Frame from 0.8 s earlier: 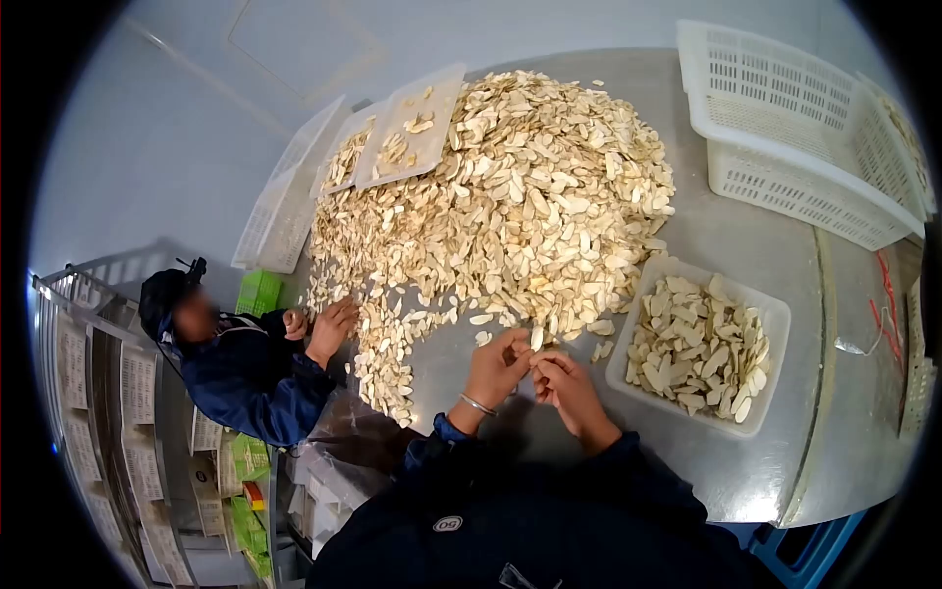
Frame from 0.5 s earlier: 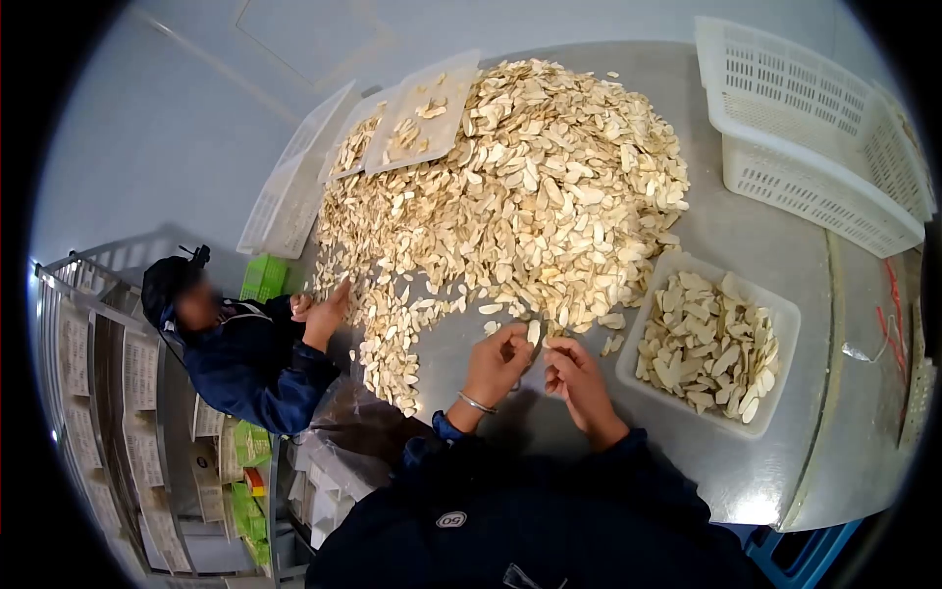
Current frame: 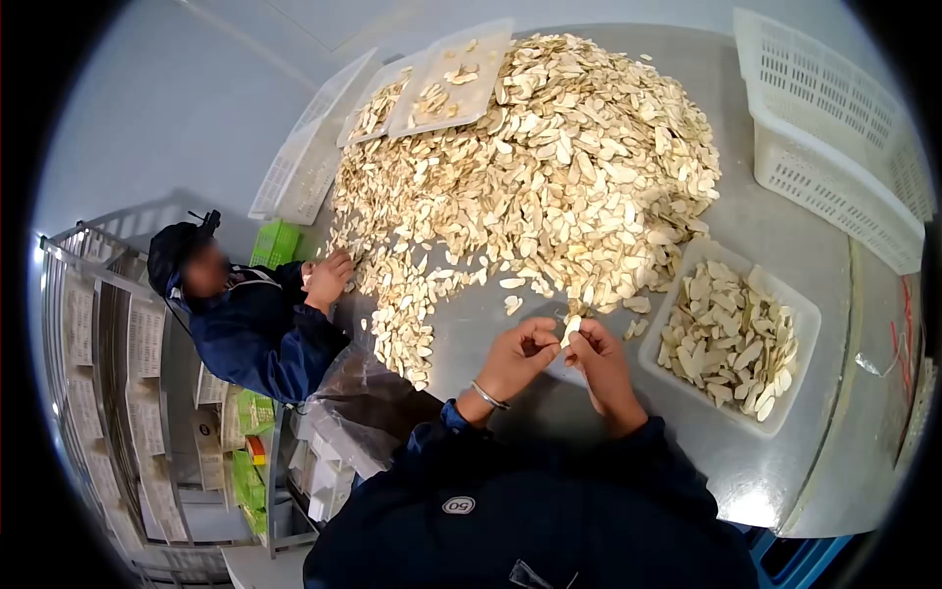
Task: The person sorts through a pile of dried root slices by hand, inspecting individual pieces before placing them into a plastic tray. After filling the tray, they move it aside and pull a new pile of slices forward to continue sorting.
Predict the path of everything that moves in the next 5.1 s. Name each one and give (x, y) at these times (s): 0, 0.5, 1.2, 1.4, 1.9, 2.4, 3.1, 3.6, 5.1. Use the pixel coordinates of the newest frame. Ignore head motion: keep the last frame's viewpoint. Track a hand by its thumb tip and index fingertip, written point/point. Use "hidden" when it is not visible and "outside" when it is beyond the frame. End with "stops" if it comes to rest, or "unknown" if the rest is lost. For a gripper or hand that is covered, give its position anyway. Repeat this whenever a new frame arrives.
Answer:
long pale dried root slice: (570, 331) (568, 324) (569, 321) (573, 331) (581, 353) (589, 340) (576, 349) (566, 355) (569, 358)
oval pale dried root slice: hidden hidden hidden hidden (522, 277) (562, 328) (560, 334) hidden hidden
left hand: (554, 349)/(555, 324) (524, 323)/(522, 312) (510, 275)/(506, 270) (527, 252)/(524, 234) (518, 281)/(521, 267) (553, 321)/(558, 318) (560, 345)/(565, 331) (491, 240)/(483, 226) (509, 243)/(503, 230)

